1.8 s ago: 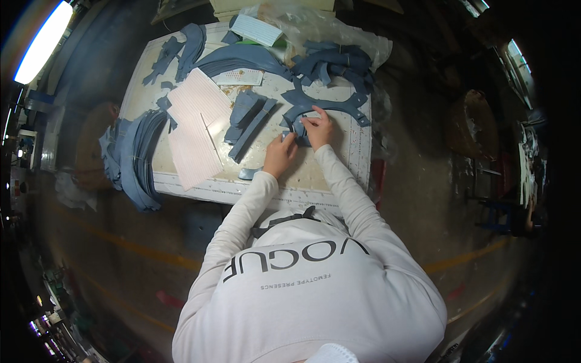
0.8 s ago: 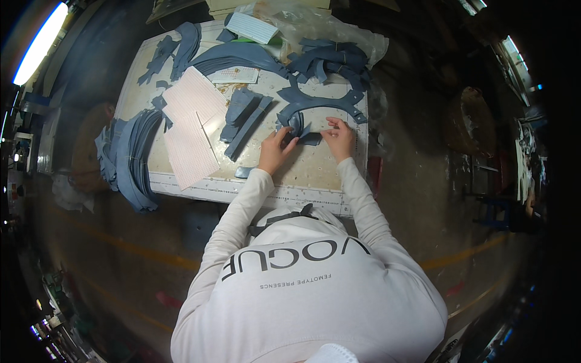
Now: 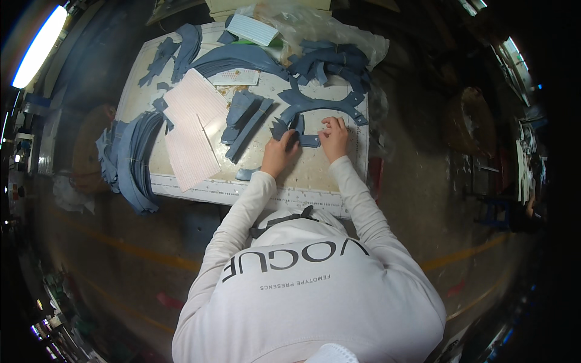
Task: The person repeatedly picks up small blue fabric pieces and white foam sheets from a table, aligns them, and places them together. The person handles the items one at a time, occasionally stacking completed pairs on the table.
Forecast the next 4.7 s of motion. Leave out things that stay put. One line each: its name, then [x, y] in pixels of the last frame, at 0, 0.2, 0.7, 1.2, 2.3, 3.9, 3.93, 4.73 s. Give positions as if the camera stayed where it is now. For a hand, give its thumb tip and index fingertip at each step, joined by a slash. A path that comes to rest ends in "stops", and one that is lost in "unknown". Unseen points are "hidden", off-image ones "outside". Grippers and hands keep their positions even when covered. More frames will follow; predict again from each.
Y-shaped blue fabric pieces: [296, 139] [296, 139] [296, 139] [296, 138] [297, 139] [296, 140] [297, 140] [312, 113]
left hand: [297, 142]/[294, 133] [292, 141]/[292, 131] [302, 147]/[295, 136] [300, 145]/[293, 137] [292, 143]/[293, 130] [291, 143]/[278, 118] [289, 140]/[278, 117] [283, 141]/[281, 126]
right hand: [318, 131]/[322, 123] [304, 121]/[311, 119] [302, 119]/[306, 114] [331, 130]/[335, 121] [316, 140]/[308, 130] [303, 119]/[298, 131] [296, 126]/[296, 132] [325, 110]/[325, 98]

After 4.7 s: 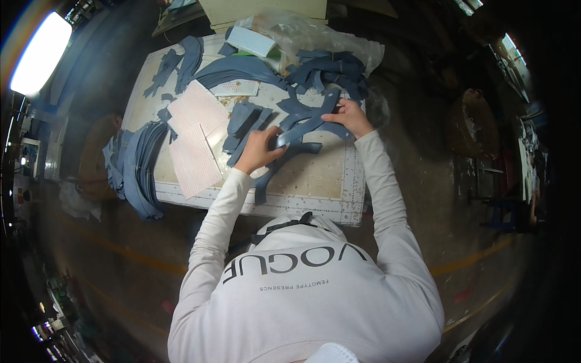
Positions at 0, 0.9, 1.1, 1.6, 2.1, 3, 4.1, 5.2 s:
pale pink sticker sheet: [195, 161] [197, 160] [198, 158] [226, 147] [261, 192] [259, 194] hidden hidden
Y-shaped blue fabric pieces: [310, 122] [303, 111] [301, 111] hidden hidden hidden hidden hidden
left hand: [282, 150]/[281, 135] [181, 173]/[167, 175] [187, 171]/[177, 174] [197, 144]/[196, 138] [247, 162]/[249, 159] [250, 160]/[251, 161] [301, 152]/[303, 144] [302, 157]/[301, 146]
right hand: [322, 118]/[322, 106] [335, 113]/[338, 98] [305, 132]/[303, 118] [270, 142]/[260, 129] [264, 153]/[259, 144] [262, 157]/[250, 145] [319, 149]/[321, 148] [300, 129]/[304, 129]

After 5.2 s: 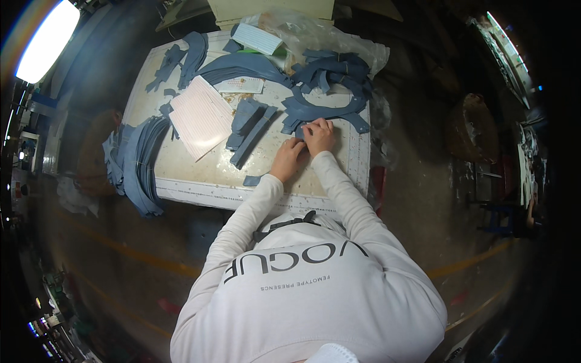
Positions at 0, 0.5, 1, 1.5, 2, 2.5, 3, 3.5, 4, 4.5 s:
Y-shaped blue fabric pieces: [300, 144] [301, 145] [301, 146] [300, 145] [298, 144] [298, 147] [311, 165] [320, 111] hidden hidden
stack of curved blue fabric pieces: [324, 113] [324, 113] [324, 113] [324, 113] [324, 113] [324, 113] [324, 113] [324, 113] [335, 110] [323, 134]
left hand: [305, 156]/[305, 146] [301, 151]/[303, 140] [303, 148]/[301, 140] [298, 147]/[298, 137] [299, 148]/[296, 134] [296, 155]/[289, 142] [310, 162]/[309, 164] [307, 114]/[305, 110] [316, 127]/[323, 105] [312, 149]/[302, 145]
right hand: [304, 128]/[307, 128] [316, 121]/[321, 119] [323, 146]/[322, 133] [308, 130]/[313, 123] [303, 126]/[306, 119] [346, 137]/[346, 134] [310, 163]/[307, 149] [336, 111]/[337, 109] [336, 118]/[336, 106] [331, 135]/[337, 128]

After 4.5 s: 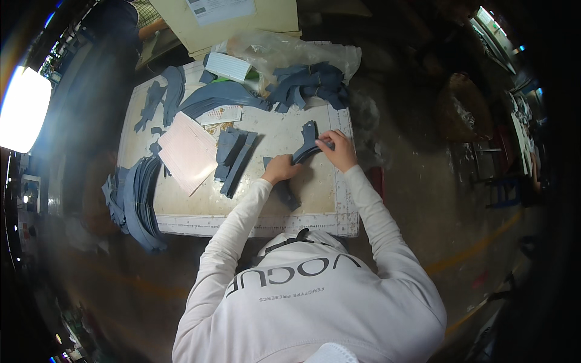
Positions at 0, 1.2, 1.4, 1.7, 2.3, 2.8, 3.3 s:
stack of curved blue fabric pieces: [304, 152] [308, 151] [336, 124] [347, 127] [261, 139] [295, 147] [294, 147]
stack of curved blue fabric pieces: hidden [235, 158] [246, 162] [288, 169] [283, 183] stops
left hand: [299, 166]/[290, 163] [223, 151]/[237, 144] [245, 156]/[250, 149] [245, 173]/[244, 168] [258, 173]/[231, 153] [274, 160]/[265, 147] [276, 161]/[271, 147]
right hand: [315, 149]/[321, 141] [316, 135]/[314, 127] [336, 116]/[340, 107] [345, 114]/[351, 111] [274, 126]/[279, 119] [320, 149]/[322, 130] [315, 152]/[307, 133]

